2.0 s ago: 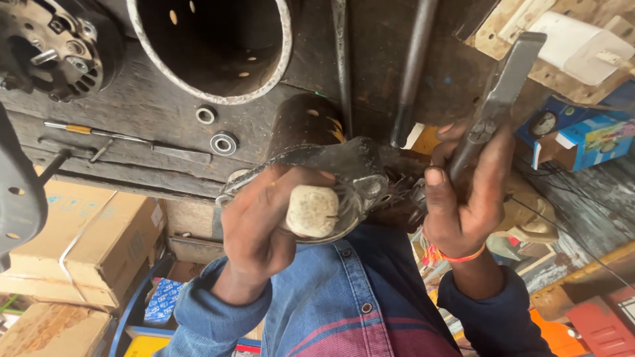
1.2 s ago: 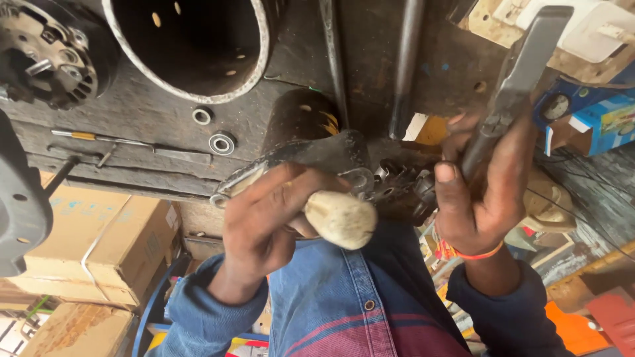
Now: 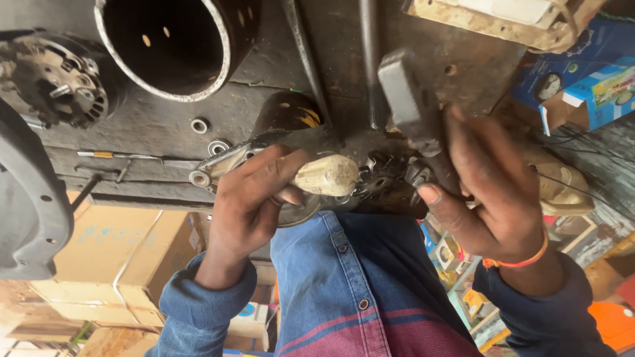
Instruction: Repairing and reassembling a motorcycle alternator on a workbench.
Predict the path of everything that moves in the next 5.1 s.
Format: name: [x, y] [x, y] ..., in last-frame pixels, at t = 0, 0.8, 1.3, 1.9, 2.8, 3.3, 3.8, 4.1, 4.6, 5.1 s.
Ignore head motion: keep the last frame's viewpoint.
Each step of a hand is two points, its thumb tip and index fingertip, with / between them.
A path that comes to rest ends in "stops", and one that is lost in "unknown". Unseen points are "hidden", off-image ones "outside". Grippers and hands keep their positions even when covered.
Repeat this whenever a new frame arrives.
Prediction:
cream-handled screwdriver: [321, 177] [379, 180] [331, 127] [349, 70] [298, 108] [266, 116] [307, 143] [343, 148] [383, 184] [399, 122]
metal hammer: [422, 124] [464, 179] [449, 196] [483, 178] [520, 176] [457, 181] [456, 177] [465, 180] [458, 175] [454, 170]
left hand: [277, 193]/[311, 155] [319, 166]/[371, 160] [288, 121]/[335, 128] [331, 87]/[342, 87] [301, 137]/[314, 131] [297, 140]/[310, 106] [308, 186]/[327, 168] [341, 184]/[343, 158] [378, 180]/[372, 157] [401, 142]/[377, 133]
right hand: [422, 186]/[449, 114] [438, 223]/[483, 175] [422, 235]/[466, 198] [455, 223]/[518, 173] [487, 225]/[533, 186] [429, 224]/[474, 187] [426, 220]/[472, 184] [445, 229]/[501, 185] [436, 227]/[487, 181] [430, 216]/[480, 172]

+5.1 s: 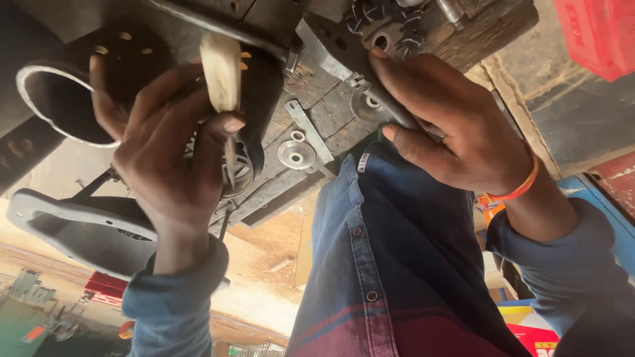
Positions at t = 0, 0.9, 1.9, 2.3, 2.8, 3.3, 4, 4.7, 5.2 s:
cream-handled screwdriver: [224, 89] [219, 88] [237, 90] [247, 95] [241, 100] [242, 101] [258, 150] [253, 117] [252, 117]
metal hammer: [357, 74] [380, 82] [417, 18] outside [385, 43] [373, 26] [391, 52] [410, 36] [574, 10]
left hand: [230, 103]/[228, 107] [234, 108]/[219, 89] [245, 106]/[230, 81] [239, 116]/[232, 90] [244, 124]/[229, 96] [241, 118]/[229, 94] [228, 152]/[235, 129] [256, 139]/[243, 110] [255, 142]/[241, 111]
right hand: [388, 132]/[376, 57] [399, 137]/[396, 65] [396, 121]/[382, 35] [432, 100]/outside [406, 127]/[412, 36] [400, 106]/outside [397, 146]/[383, 73] [419, 127]/[432, 21] [518, 92]/[519, 71]

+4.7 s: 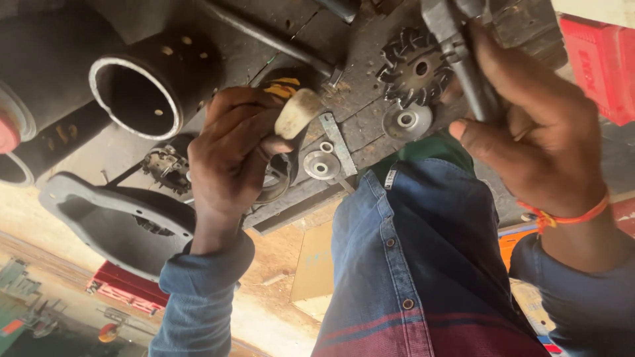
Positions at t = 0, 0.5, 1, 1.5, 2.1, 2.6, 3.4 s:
cream-handled screwdriver: [295, 117] [294, 117] [279, 121] [292, 132] [267, 124] [259, 140] [253, 153]
metal hammer: [454, 48] [604, 31] [309, 92] [477, 42] [444, 48] [350, 72] [276, 92]
left hand: [297, 138]/[285, 109] [295, 140]/[283, 111] [280, 143]/[269, 119] [289, 147]/[283, 126] [275, 150]/[263, 125] [195, 227]/[173, 198] [268, 206]/[251, 197]
right hand: [453, 133]/[474, 35] [543, 106]/[544, 87] [475, 134]/[471, 44] [476, 126]/[500, 9] [461, 125]/[461, 16] unknown

